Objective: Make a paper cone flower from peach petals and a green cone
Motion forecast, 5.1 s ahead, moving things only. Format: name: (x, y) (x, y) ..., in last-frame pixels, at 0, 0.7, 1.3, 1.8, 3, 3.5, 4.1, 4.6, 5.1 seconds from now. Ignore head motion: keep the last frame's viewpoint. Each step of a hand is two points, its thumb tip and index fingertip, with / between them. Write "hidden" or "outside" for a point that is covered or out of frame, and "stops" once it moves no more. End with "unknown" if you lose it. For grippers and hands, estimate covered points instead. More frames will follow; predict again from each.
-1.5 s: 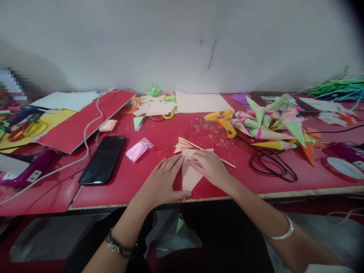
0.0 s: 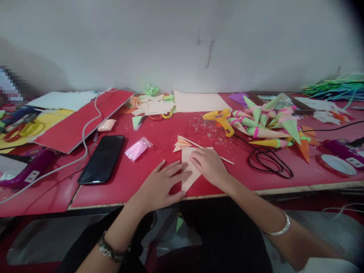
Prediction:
folded peach paper sheet: (190, 168) (193, 164) (194, 164) (193, 164) (200, 176) (198, 170) stops
left hand: (185, 193)/(192, 173) (184, 194)/(188, 165) (183, 192)/(184, 161) (179, 195)/(180, 157) (190, 195)/(198, 187) (189, 181)/(184, 182) (183, 175)/(180, 163) (192, 206)/(202, 184) (175, 211)/(187, 182)
right hand: (190, 158)/(192, 162) (198, 195)/(184, 191) (216, 170)/(210, 166) (217, 168)/(206, 158) (214, 188)/(201, 183) (203, 178)/(206, 179) (204, 175)/(210, 181) (204, 175)/(208, 180) (206, 175)/(204, 170)

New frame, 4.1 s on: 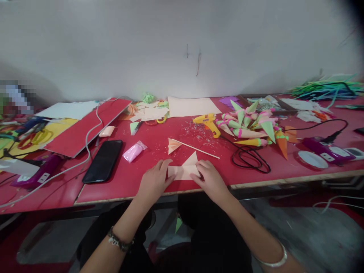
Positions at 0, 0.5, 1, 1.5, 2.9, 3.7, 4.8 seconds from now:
left hand: (173, 173)/(171, 163) (181, 200)/(189, 181) (166, 205)/(176, 179) (161, 201)/(170, 179) (185, 178)/(187, 175) (188, 172)/(187, 161) (186, 169)/(184, 157)
right hand: (192, 174)/(197, 178) (192, 173)/(195, 178) (194, 173)/(192, 168) (202, 182)/(184, 179) (198, 161)/(195, 168) (199, 167)/(195, 166) (204, 173)/(199, 174)

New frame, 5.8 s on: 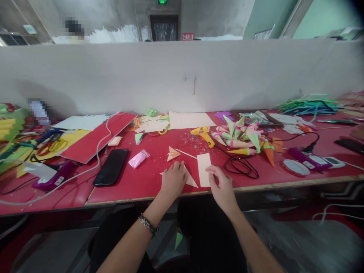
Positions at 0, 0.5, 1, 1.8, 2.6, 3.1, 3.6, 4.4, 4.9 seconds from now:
folded peach paper sheet: (187, 177) (178, 174) (178, 176) (184, 179) (185, 174) stops
peach paper strip: (205, 169) (165, 155) (155, 135) stops
left hand: (185, 172)/(184, 163) (163, 153)/(155, 162) (157, 142)/(157, 138) (177, 202)/(182, 176) (177, 180)/(178, 183) (175, 177)/(171, 183) (174, 176)/(169, 183) (175, 184)/(176, 185) (172, 178)/(167, 187)
right hand: (211, 174)/(206, 171) (186, 175)/(192, 164) (187, 178)/(189, 165) (199, 178)/(189, 176) (196, 173)/(196, 180) (194, 171)/(201, 178) (194, 171)/(201, 177) (199, 176)/(197, 181) (194, 170)/(200, 177)

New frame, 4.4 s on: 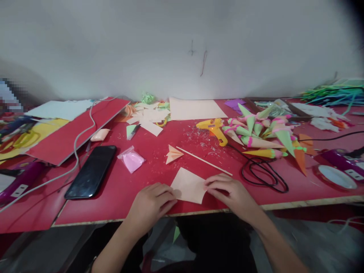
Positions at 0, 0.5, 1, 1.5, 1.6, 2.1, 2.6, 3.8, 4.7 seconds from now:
folded peach paper sheet: (188, 186) (185, 183) (184, 184) (184, 183) (184, 184) (185, 184) (184, 182) (181, 200) (189, 218)
left hand: (175, 199)/(176, 199) (172, 189)/(165, 201) (170, 186)/(164, 198) (171, 187)/(164, 193) (170, 191)/(165, 188) (165, 199)/(176, 185) (165, 198)/(176, 184) (172, 216)/(173, 212) (167, 197)/(163, 203)
right hand: (208, 189)/(205, 194) (200, 178)/(208, 187) (201, 176)/(208, 185) (202, 175)/(207, 185) (202, 175)/(207, 185) (201, 177)/(199, 176) (183, 205)/(172, 200) (192, 212)/(185, 211) (205, 205)/(191, 203)

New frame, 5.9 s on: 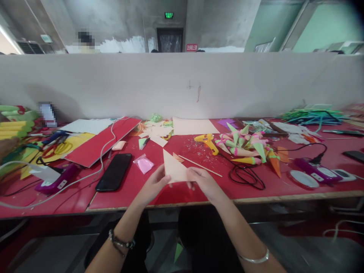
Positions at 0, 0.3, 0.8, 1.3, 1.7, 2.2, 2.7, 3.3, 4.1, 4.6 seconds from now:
folded peach paper sheet: (175, 169) (171, 165) (171, 160) (171, 167) (167, 166) (175, 163) (178, 163) (179, 165) (177, 167) (176, 169)
left hand: (170, 175)/(173, 165) (165, 163)/(169, 162) (171, 162)/(163, 143) (165, 165)/(170, 165) (160, 162)/(165, 164) (170, 167)/(170, 172) (175, 168)/(177, 171) (178, 175)/(179, 169) (177, 172)/(176, 170) (177, 170)/(178, 169)
right hand: (187, 168)/(189, 181) (180, 165)/(181, 176) (176, 166)/(174, 175) (186, 165)/(185, 155) (181, 174)/(176, 167) (188, 165)/(192, 158) (183, 167)/(181, 174) (179, 170)/(177, 169) stops

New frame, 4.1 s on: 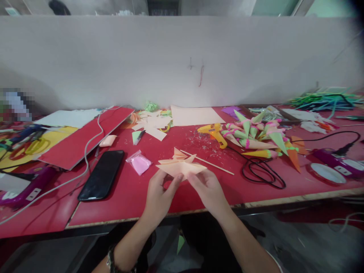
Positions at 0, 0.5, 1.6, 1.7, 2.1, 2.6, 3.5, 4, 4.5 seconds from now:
folded peach paper sheet: (182, 168) (181, 170) (180, 182) (181, 174) (185, 175) (200, 163) (186, 171) (177, 173) (181, 185)
left hand: (182, 175)/(180, 171) (181, 172)/(183, 170) (182, 179)/(179, 183) (184, 180)/(181, 182) (182, 182)/(177, 192) (172, 172)/(169, 182) (181, 180)/(174, 196) (171, 171)/(166, 188) (173, 178)/(169, 197)
right hand: (186, 173)/(181, 167) (186, 172)/(181, 168) (187, 176)/(186, 181) (191, 170)/(190, 175) (188, 173)/(189, 180) (200, 163)/(203, 173) (184, 179)/(180, 184) (182, 195)/(181, 161) (182, 185)/(181, 188)

